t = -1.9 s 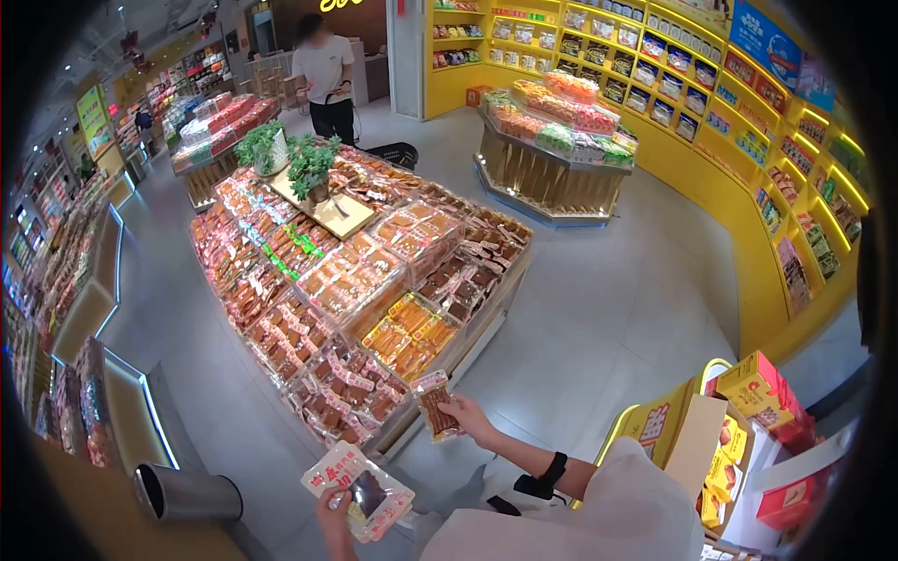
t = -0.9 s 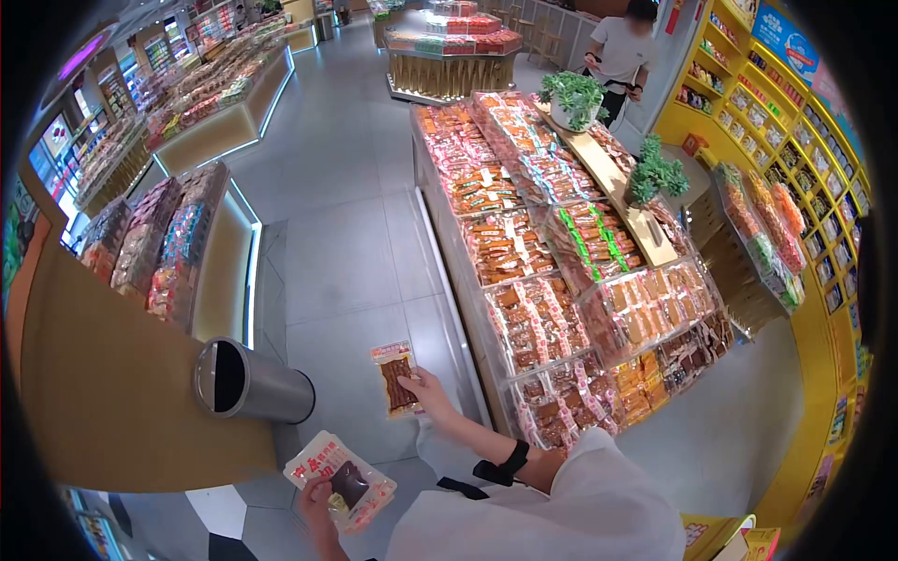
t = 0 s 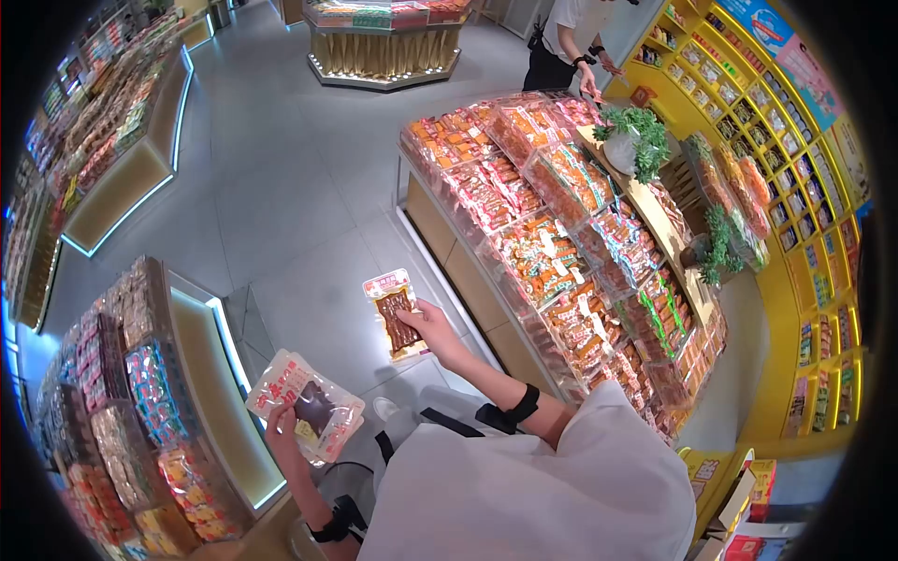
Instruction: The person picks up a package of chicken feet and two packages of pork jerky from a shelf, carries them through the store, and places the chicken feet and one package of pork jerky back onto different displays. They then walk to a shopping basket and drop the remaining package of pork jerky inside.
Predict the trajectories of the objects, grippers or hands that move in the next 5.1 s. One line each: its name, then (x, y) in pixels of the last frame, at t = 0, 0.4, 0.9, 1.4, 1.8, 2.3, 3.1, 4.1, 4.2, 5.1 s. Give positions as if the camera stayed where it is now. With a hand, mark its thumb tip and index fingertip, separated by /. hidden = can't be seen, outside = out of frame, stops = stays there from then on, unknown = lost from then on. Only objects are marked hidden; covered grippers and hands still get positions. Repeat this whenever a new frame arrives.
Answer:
small clear packet of brown snack strips: (397, 317) (337, 188) (304, 95) (203, 89) (162, 106) (152, 80) (163, 47) hidden hidden hidden
white pork jerky package with yellow sticker: (306, 407) (248, 260) (233, 143) (196, 95) (167, 103) (158, 78) (169, 42) (167, 42) (163, 44) (155, 45)
white pork jerky package: hidden hidden hidden hidden hidden hidden (167, 45) (162, 49) (158, 49) (132, 66)
left hand: (292, 411)/(294, 407) (235, 259)/(236, 258) (223, 141)/(226, 140) (193, 89)/(197, 94) (156, 106)/(159, 111) (147, 80)/(149, 84) (160, 46)/(163, 47) (160, 48)/(165, 49) (157, 48)/(161, 49) (130, 66)/(130, 69)
right hand: (401, 312)/(397, 312) (337, 182)/(336, 184) (304, 90)/(304, 94) (203, 87)/(205, 88) (169, 25)/(167, 27) outside (171, 40)/(171, 42) (169, 37)/(168, 40) (166, 39)/(164, 42) (158, 41)/(157, 43)

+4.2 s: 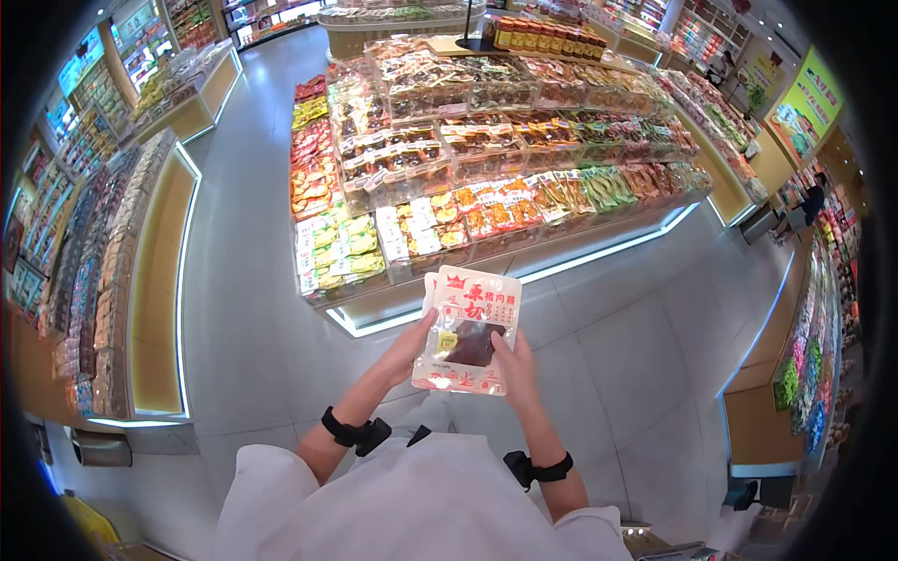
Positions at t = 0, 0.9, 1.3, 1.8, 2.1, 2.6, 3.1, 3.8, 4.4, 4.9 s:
white pork jerky package with yellow sticker: (467, 331) (578, 206) (580, 196) (585, 166) (575, 151) (599, 154) (702, 201) (728, 181) (742, 177) (763, 188)
white pork jerky package: (431, 317) (429, 173) (563, 182) (577, 156) (561, 145) (584, 144) hidden hidden hidden hidden
left hand: (431, 311)/(452, 324) (415, 168)/(418, 168) (570, 181)/(571, 194) (592, 154)/(582, 160) (575, 142)/(567, 147) (595, 145)/(591, 149) (710, 180)/(706, 191) (723, 175)/(720, 180) (736, 169)/(734, 172) (759, 181)/(758, 183)
right hand: (495, 333)/(495, 320) (596, 211)/(594, 208) (597, 195)/(593, 194) (597, 162)/(589, 158) (584, 146)/(577, 143) (611, 152)/(606, 152) (712, 204)/(715, 207) (732, 183)/(730, 184) (745, 179)/(743, 179) (766, 189)/(764, 190)

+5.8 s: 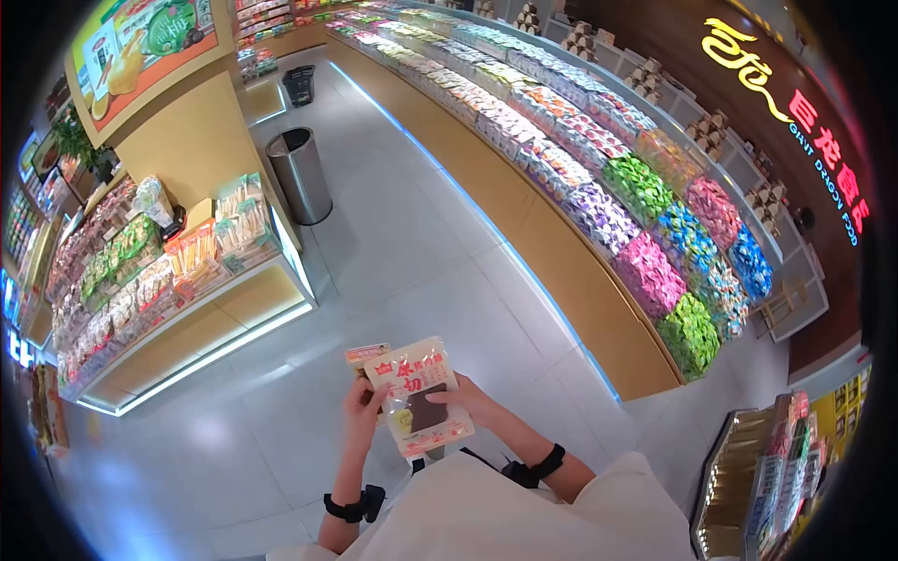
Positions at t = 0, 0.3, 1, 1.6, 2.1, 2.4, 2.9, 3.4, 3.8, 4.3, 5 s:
small clear packet of brown snack strips: (365, 363) (338, 296) (230, 261) (175, 287) (163, 292) (127, 282) (114, 332) (115, 437) (104, 480) hidden hidden
white pork jerky package with yellow sticker: (421, 398) (381, 309) (270, 254) (197, 261) (181, 255) (173, 236) (148, 281) (112, 371) (100, 423) (82, 462) hidden
left hand: (387, 388)/(379, 399) (350, 307)/(352, 307) (245, 260)/(248, 267) (180, 282)/(185, 288) (160, 289)/(167, 293) (133, 281)/(121, 282) (118, 326)/(104, 353) (108, 433)/(117, 446) (96, 481)/(115, 512) unknown
right hand: (429, 398)/(424, 377) (389, 305)/(382, 296) (274, 248)/(267, 248) (195, 254)/(194, 258) (182, 247)/(178, 251) (173, 229)/(172, 231) (146, 273)/(145, 277) (108, 365)/(109, 370) (95, 417)/(97, 423) (77, 458)/(80, 463) unknown

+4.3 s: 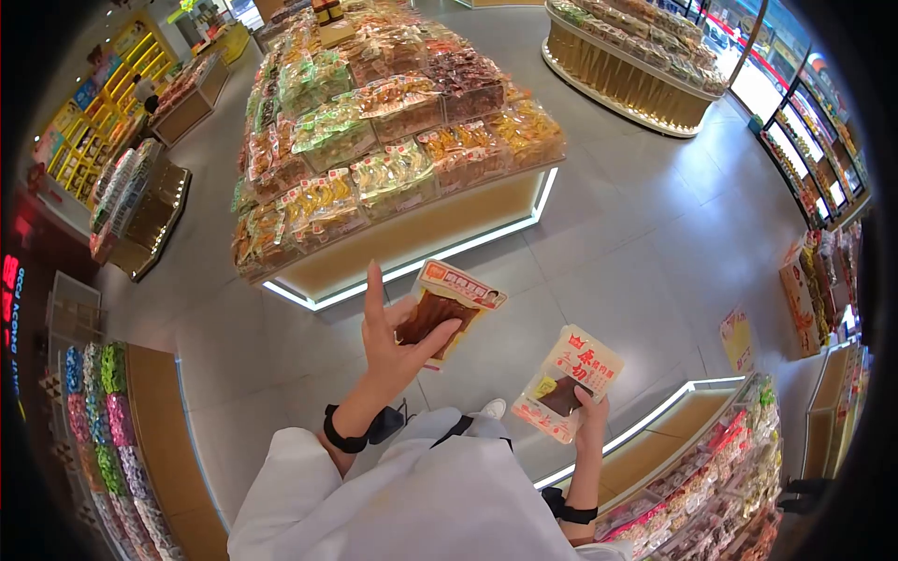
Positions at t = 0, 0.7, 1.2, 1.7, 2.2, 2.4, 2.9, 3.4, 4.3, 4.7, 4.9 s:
small clear packet of brown snack strips: (446, 313) (542, 69) (599, 63) (637, 47) hidden hidden hidden hidden hidden outside outside
white pork jerky package with yellow sticker: (567, 384) (644, 153) (651, 103) (657, 65) (637, 34) (635, 28) (630, 19) (597, 2) outside outside outside
left hand: (451, 320)/(368, 259) (540, 80)/(509, 50) (596, 66)/(578, 47) (642, 51)/(638, 50) (626, 36)/(626, 35) (624, 30)/(624, 31) (621, 21)/(622, 21) (592, 7)/(591, 6) outside outside outside
right hand: (578, 389)/(584, 376) (652, 160)/(652, 158) (656, 108)/(653, 109) (661, 69)/(655, 70) (641, 39)/(637, 39) (638, 32)/(635, 33) (633, 22)/(630, 23) (599, 4)/(595, 5) outside outside outside

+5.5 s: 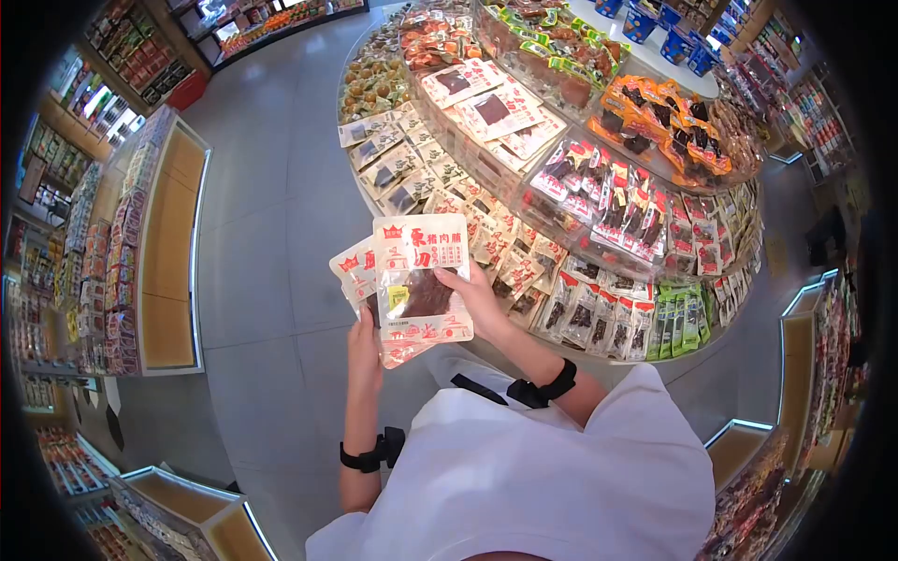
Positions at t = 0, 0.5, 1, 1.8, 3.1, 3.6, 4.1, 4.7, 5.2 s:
small clear packet of brown snack strips: hidden hidden hidden hidden (358, 119) (347, 117) (351, 109) (330, 125) (277, 151)
white pork jerky package with yellow sticker: (424, 280) (525, 121) (509, 113) (519, 123) hidden hidden hidden hidden hidden
white pork jerky package: (368, 297) (312, 185) (337, 122) (372, 119) (508, 114) (513, 128) stops
left hand: (362, 309)/(384, 304) (282, 174)/(300, 182) (311, 102)/(324, 116) (349, 92)/(359, 110) (358, 109)/(370, 125) (348, 110)/(360, 122) (348, 120)/(359, 106) (316, 116)/(326, 107) (257, 145)/(261, 136)
right hand: (440, 270)/(437, 256) (544, 116)/(550, 117) (488, 122)/(507, 97) (466, 114)/(490, 85) (513, 115)/(534, 110) (513, 135)/(530, 123) (440, 112)/(454, 108) (332, 138)/(332, 141) (291, 162)/(289, 169)

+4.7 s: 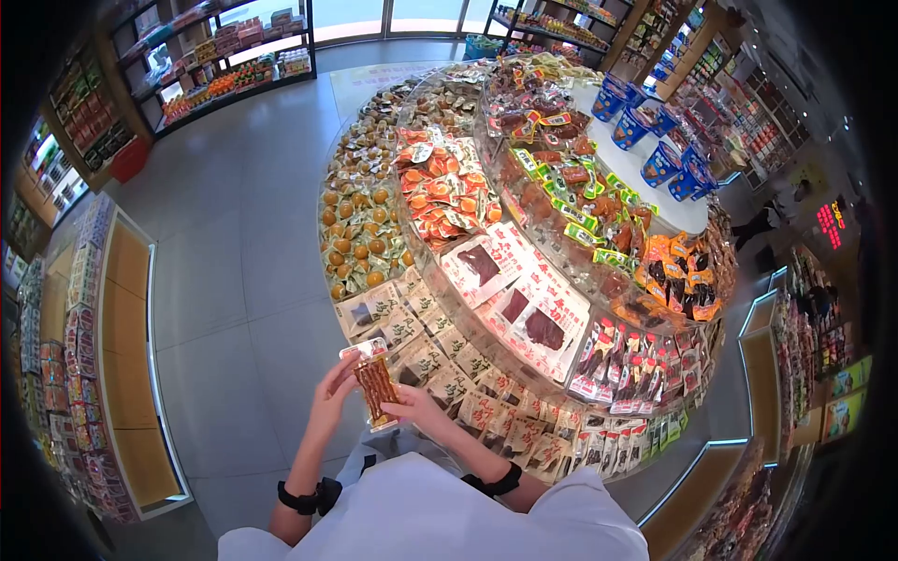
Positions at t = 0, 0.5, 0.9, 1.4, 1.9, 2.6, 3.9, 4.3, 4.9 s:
small clear packet of brown snack strips: (375, 386) (304, 407) (204, 437) (139, 463) (130, 518) hidden hidden hidden hidden
left hand: (356, 379)/(359, 355) (275, 404)/(270, 382) (181, 433)/(175, 419) (130, 479)/(128, 472) (133, 537)/(134, 535) unknown
right hand: (384, 405)/(378, 397) (328, 420)/(323, 421) (220, 438)/(223, 442) (145, 452)/(151, 455) (125, 500)/(131, 502) unknown

